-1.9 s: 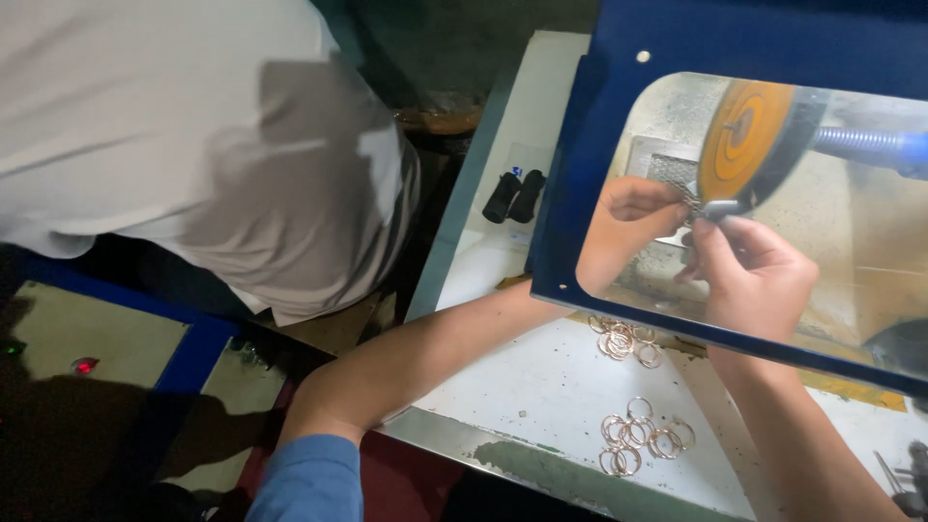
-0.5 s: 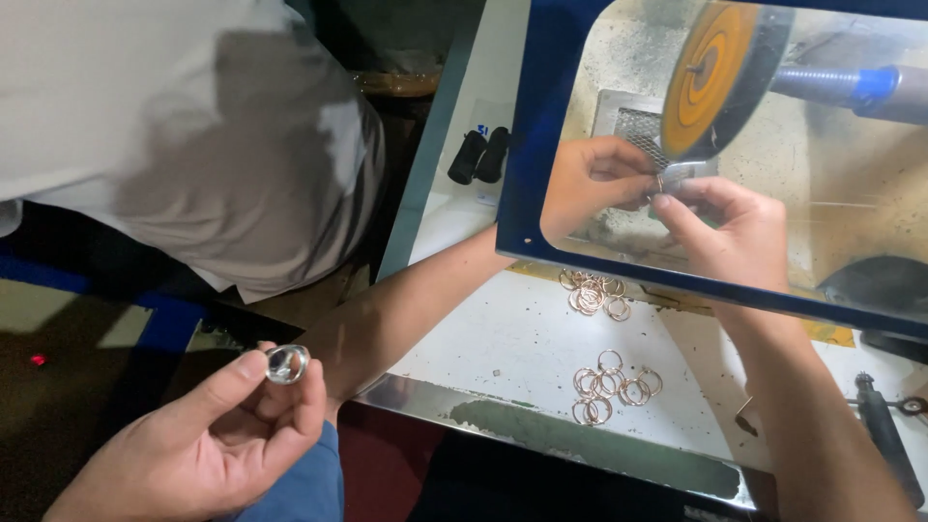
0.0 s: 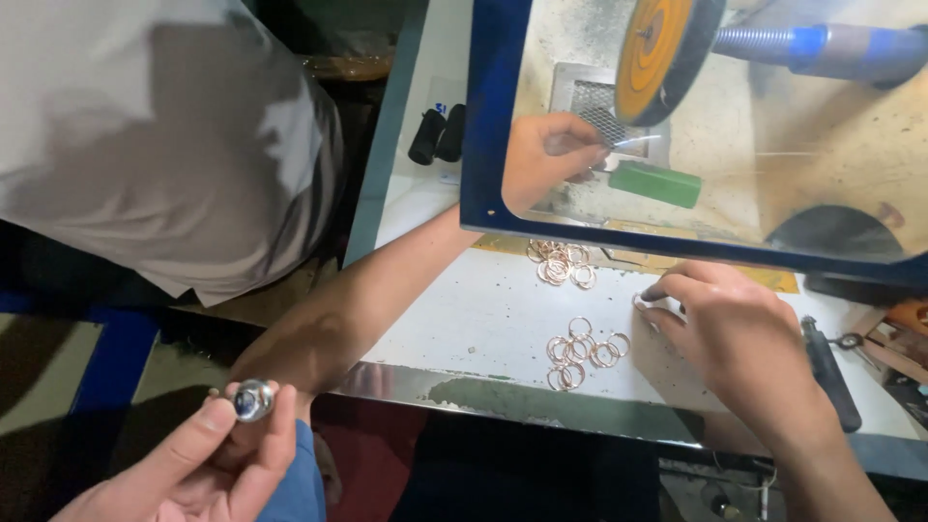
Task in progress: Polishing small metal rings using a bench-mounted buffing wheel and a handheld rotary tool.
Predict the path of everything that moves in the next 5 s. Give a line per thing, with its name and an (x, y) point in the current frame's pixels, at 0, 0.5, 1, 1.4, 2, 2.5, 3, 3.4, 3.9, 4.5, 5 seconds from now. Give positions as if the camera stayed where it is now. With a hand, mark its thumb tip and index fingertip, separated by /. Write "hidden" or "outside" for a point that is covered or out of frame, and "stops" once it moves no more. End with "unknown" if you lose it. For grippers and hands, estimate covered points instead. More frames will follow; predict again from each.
silver ring with blue stone: (252, 400) (252, 400) (561, 384) (661, 371) (686, 359) (692, 350) (711, 332) (706, 336) (711, 348) (724, 346) (750, 363)
left hand: (606, 150)/(608, 145) (602, 138)/(601, 138) (602, 138)/(601, 138) (609, 157)/(611, 152) (614, 169)/(616, 166) (618, 175)/(622, 169) (621, 182)/(622, 171) (622, 181)/(624, 172) (624, 182)/(626, 173) (621, 178)/(623, 171) (647, 295)/(681, 269)
right hand: (650, 315)/(656, 304) (491, 420)/(464, 346) (531, 400)/(534, 358) (602, 389)/(635, 346) (610, 374)/(654, 351) (624, 370)/(662, 331) (685, 352)/(639, 314) (708, 355)/(636, 325) (705, 358)/(639, 354) (669, 353)/(706, 320) (679, 349)/(708, 318)

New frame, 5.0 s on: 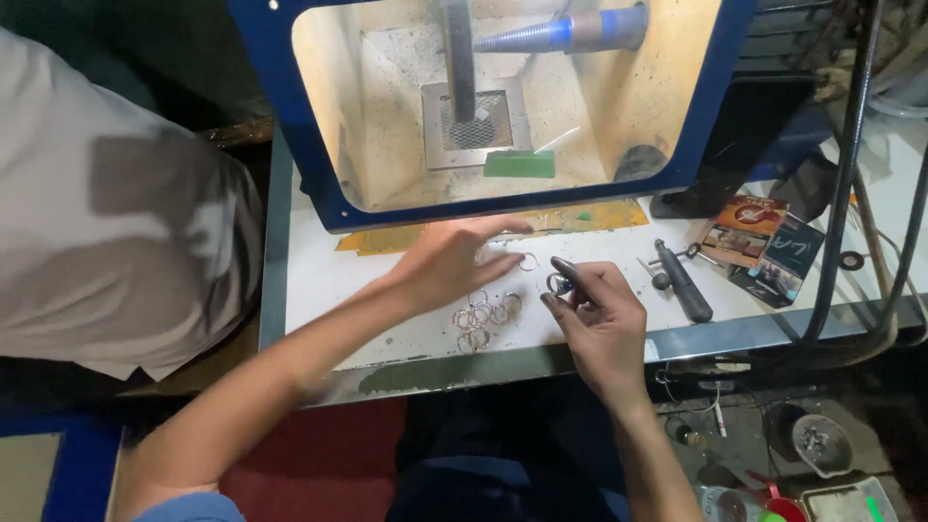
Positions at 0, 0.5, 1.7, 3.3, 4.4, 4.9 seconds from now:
silver ring with blue stone: (560, 284) (498, 290) hidden hidden hidden hidden
loose pile of rose-gold rings: (481, 316) (481, 316) (481, 316) (481, 316) (480, 309) (523, 293)
dark round buffing pad: hidden hidden hidden (194, 351) (368, 316) (356, 316)
left hand: (511, 260)/(530, 232) (499, 311)/(498, 271) (389, 262)/(418, 264) outside/(139, 397) (368, 356)/(344, 320) (362, 356)/(335, 318)
right hand: (545, 296)/(558, 264) (513, 336)/(526, 287) (622, 323)/(615, 307) (576, 415)/(544, 402) (477, 380)/(449, 306) (518, 333)/(494, 303)

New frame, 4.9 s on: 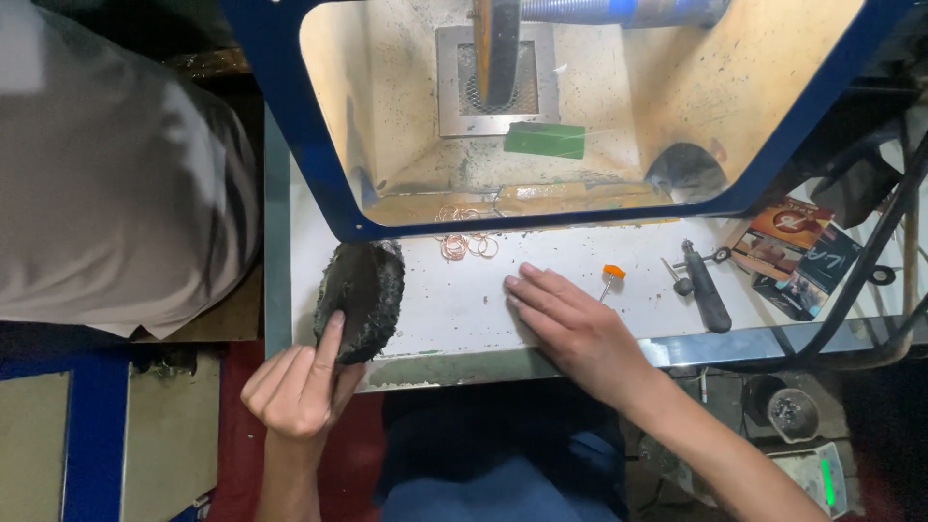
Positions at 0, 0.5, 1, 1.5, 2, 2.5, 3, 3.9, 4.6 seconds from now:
loose pile of rose-gold rings: (541, 292) (593, 279) (644, 265) stops
dark round buffing pad: (360, 302) (359, 304) (358, 305) (355, 310) (448, 314) (525, 265) stops
green polishing compound bar: (545, 139) (545, 139) (545, 139) (545, 139) (545, 139) (545, 139) (547, 132) (623, 198) (622, 209)
small orange-headed tool: (613, 274) (690, 257) (679, 252) stops
left hand: (369, 360)/(340, 317) (367, 365)/(338, 322) (364, 364)/(337, 324) (364, 371)/(332, 331) (438, 371)/(429, 330) (508, 284)/(511, 247) (532, 147)/(528, 122) (601, 202)/(589, 192) (499, 238)/(524, 209)
right hand: (526, 328)/(505, 298) (604, 277)/(604, 247) (430, 273)/(422, 221) (351, 264)/(346, 204) (558, 249)/(546, 200) (617, 420)/(610, 416) (652, 385)/(650, 390) (630, 370)/(626, 374) (657, 443)/(672, 444)

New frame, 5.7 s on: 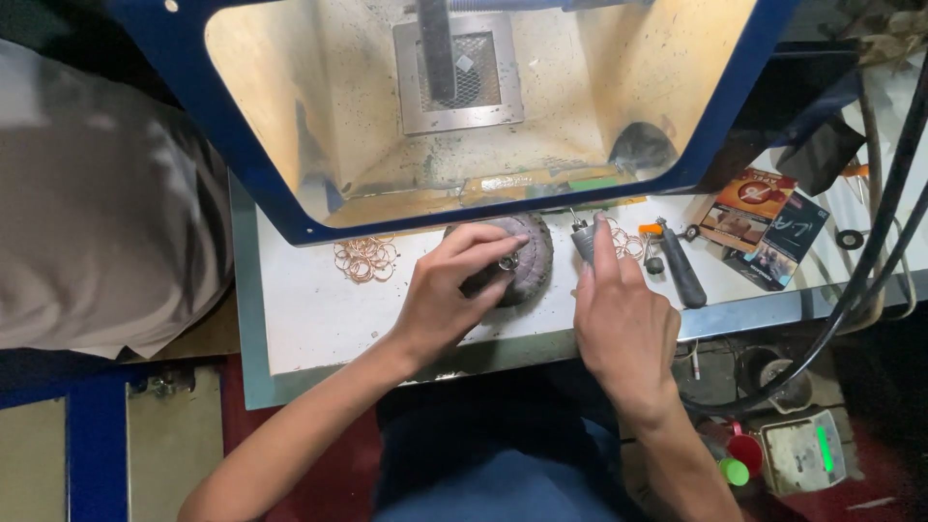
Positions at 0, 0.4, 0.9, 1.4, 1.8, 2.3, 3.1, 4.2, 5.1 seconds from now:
rotary tool handpiece with cable: (587, 244) (585, 246) (587, 250) (585, 249) (582, 248) (584, 250) (582, 314) (564, 305) (585, 312)
left hand: (511, 275)/(522, 239) (514, 275)/(528, 258) (510, 284)/(520, 269) (516, 290)/(521, 271) (520, 278)/(531, 258) (514, 281)/(534, 265) (508, 274)/(515, 265) (517, 270)/(526, 260) (508, 266)/(535, 255)
right hand: (588, 271)/(599, 215) (585, 274)/(599, 217) (589, 276)/(604, 223) (583, 277)/(598, 222) (581, 275)/(597, 220) (581, 275)/(595, 221) (565, 328)/(580, 286) (556, 317)/(564, 275) (580, 324)/(590, 279)

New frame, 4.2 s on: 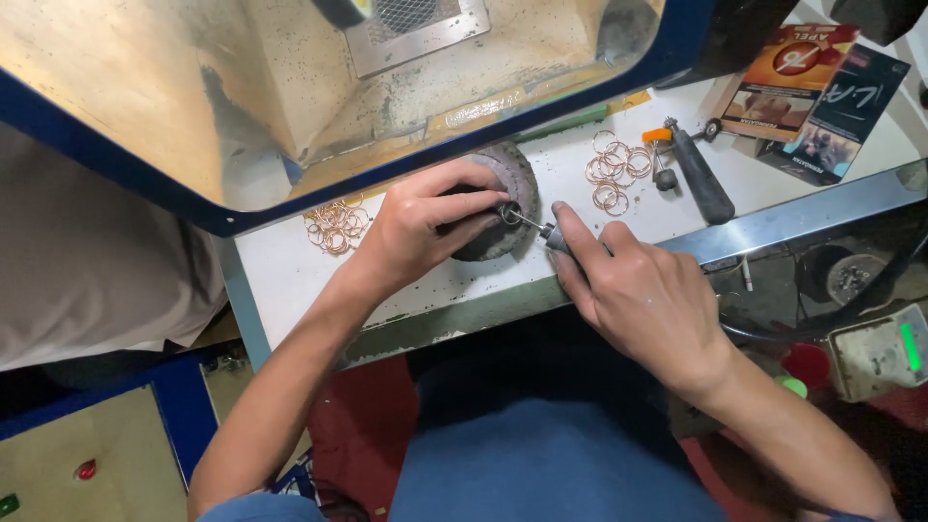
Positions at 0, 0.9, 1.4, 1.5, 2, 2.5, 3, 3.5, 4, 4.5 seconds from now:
rotary tool handpiece with cable: (564, 244) (591, 247) (582, 247) (571, 247) (560, 244) stops
right hand: (557, 258)/(561, 208) (587, 262)/(592, 208) (580, 267)/(580, 213) (568, 267)/(570, 214) (557, 262)/(560, 212) stops

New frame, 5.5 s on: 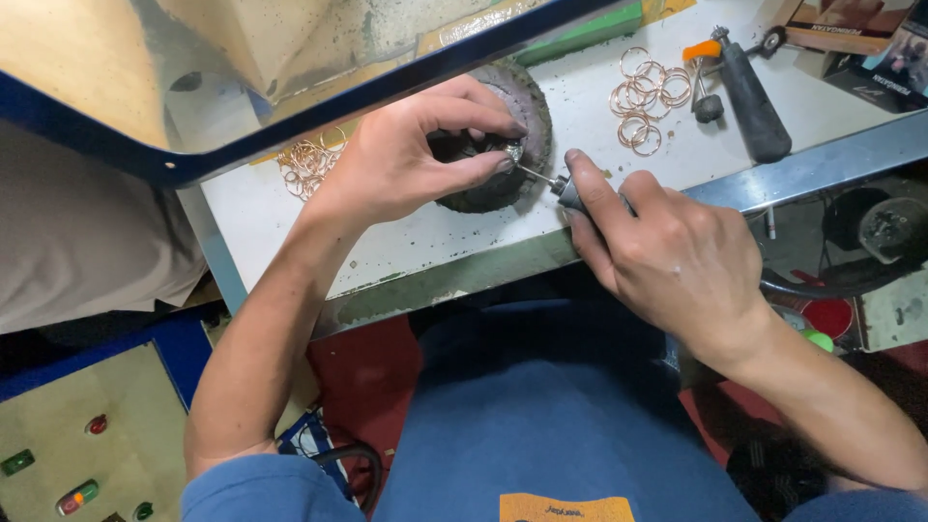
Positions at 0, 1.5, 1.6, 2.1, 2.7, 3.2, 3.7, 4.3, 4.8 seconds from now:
silver ring with blue stone: (512, 152) (507, 166) (508, 165) (505, 169) (506, 172) (505, 172) (506, 174) (502, 177) (504, 164)
rotary tool handpiece with cable: (574, 194) (571, 201) (571, 200) (568, 203) (569, 204) (570, 206) (571, 208) (565, 207) (638, 127)
left hand: (506, 159)/(520, 138) (510, 175)/(517, 150) (508, 176)/(519, 150) (508, 178)/(518, 152) (510, 185)/(519, 157) (508, 188)/(518, 155) (509, 187)/(519, 161) (510, 189)/(513, 163) (508, 175)/(514, 147)
right hand: (573, 210)/(578, 159) (569, 218)/(575, 164) (566, 220)/(575, 164) (568, 220)/(578, 167) (568, 226)/(575, 169) (567, 224)/(575, 168) (570, 226)/(576, 173) (566, 225)/(572, 171) (632, 146)/(657, 84)

